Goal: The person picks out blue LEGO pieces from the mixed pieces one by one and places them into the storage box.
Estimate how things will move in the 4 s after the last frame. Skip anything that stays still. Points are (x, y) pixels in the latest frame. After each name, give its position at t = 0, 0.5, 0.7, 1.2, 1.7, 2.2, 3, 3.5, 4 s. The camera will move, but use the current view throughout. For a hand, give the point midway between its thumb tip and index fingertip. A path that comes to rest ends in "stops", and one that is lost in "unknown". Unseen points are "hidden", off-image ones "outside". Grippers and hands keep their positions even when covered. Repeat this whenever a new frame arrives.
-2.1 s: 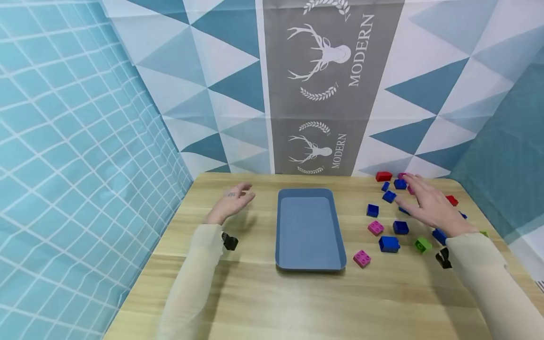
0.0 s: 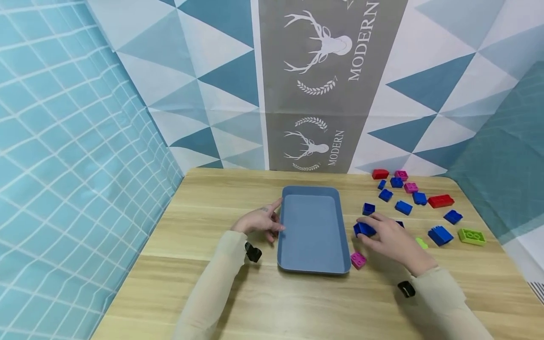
tall blue LEGO block: (365, 230) (332, 248) (331, 250) (330, 254) stops
dark blue square LEGO brick: (400, 225) (400, 225) (400, 225) (400, 225) (400, 225) (400, 225) (396, 224) (383, 222) (350, 224)
right hand: (355, 232) (323, 250) (322, 252) (320, 258) (319, 260) (349, 234) (387, 223) (374, 221) (341, 224)

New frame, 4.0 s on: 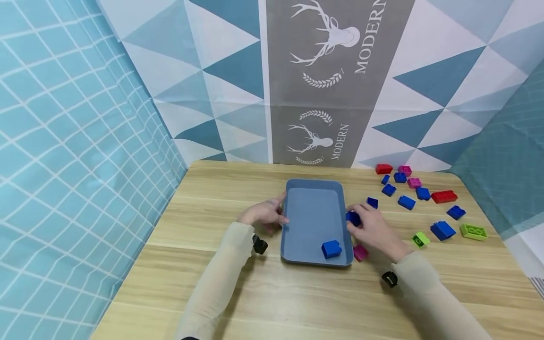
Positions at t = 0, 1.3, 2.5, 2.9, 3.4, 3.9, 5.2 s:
dark blue square LEGO brick: (353, 218) (322, 225) stops
dark blue square LEGO brick: (372, 203) (372, 203) (370, 202) (358, 206) (350, 211) (315, 231) (294, 249)
right hand: (344, 218) (312, 223) (362, 203) (350, 205) (340, 210) (304, 233) (287, 254)

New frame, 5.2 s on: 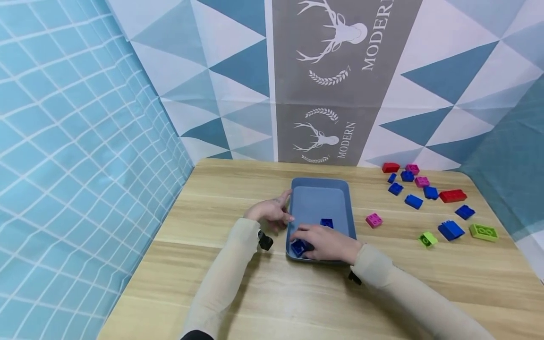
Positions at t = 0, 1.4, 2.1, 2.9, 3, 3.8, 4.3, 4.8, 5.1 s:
blue square LEGO brick: (395, 189) (394, 190) (377, 187) (315, 212) (311, 218) (307, 224) stops
right hand: (292, 252) (390, 190) (371, 188) (309, 214) (304, 221) (300, 228) (299, 228) (298, 215) (330, 194)

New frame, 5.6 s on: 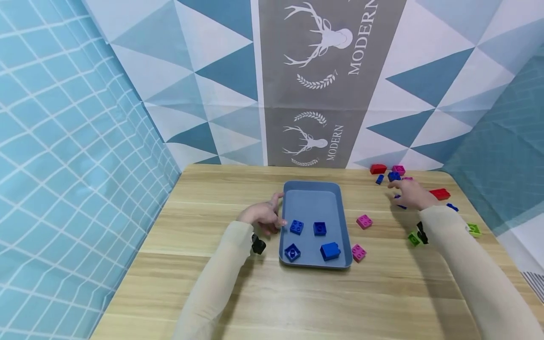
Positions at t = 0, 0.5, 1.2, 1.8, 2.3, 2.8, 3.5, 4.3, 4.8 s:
bright blue LEGO brick: (400, 201) (399, 199) (353, 187) (332, 210) stops
right hand: (388, 196) (394, 203) (344, 191) (324, 215) (322, 219) (319, 213) (349, 195) (395, 181) (398, 190)

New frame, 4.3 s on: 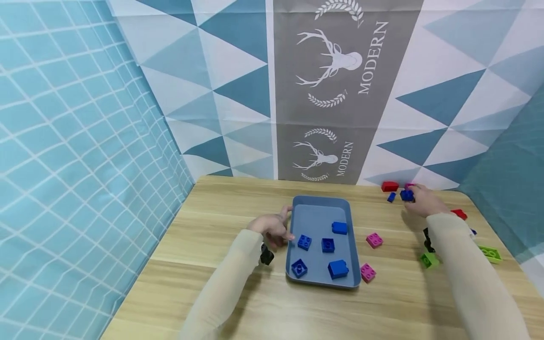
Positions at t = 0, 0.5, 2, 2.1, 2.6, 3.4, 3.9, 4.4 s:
blue square LEGO brick: (407, 195) (407, 196) (391, 192) (383, 190) (338, 200) (304, 219) stops
right hand: (406, 197) (409, 206) (386, 195) (376, 192) (332, 201) (300, 223) (296, 221) (340, 203)

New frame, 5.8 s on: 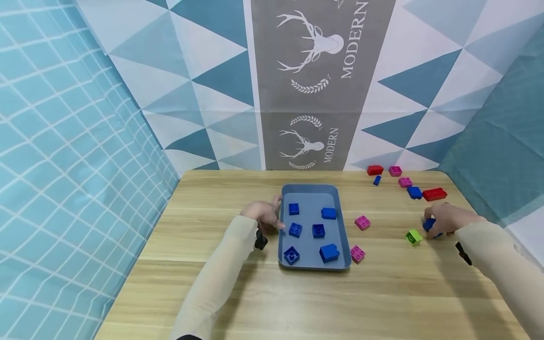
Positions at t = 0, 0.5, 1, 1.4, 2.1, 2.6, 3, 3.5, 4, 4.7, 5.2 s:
large blue LEGO block: (422, 219) (410, 210) (354, 198) (322, 196) (306, 201) stops
small bright blue LEGO brick: (415, 193) (415, 193) (415, 193) (415, 193) (415, 193) (415, 193) (415, 193) hidden hidden (406, 194) (399, 192)

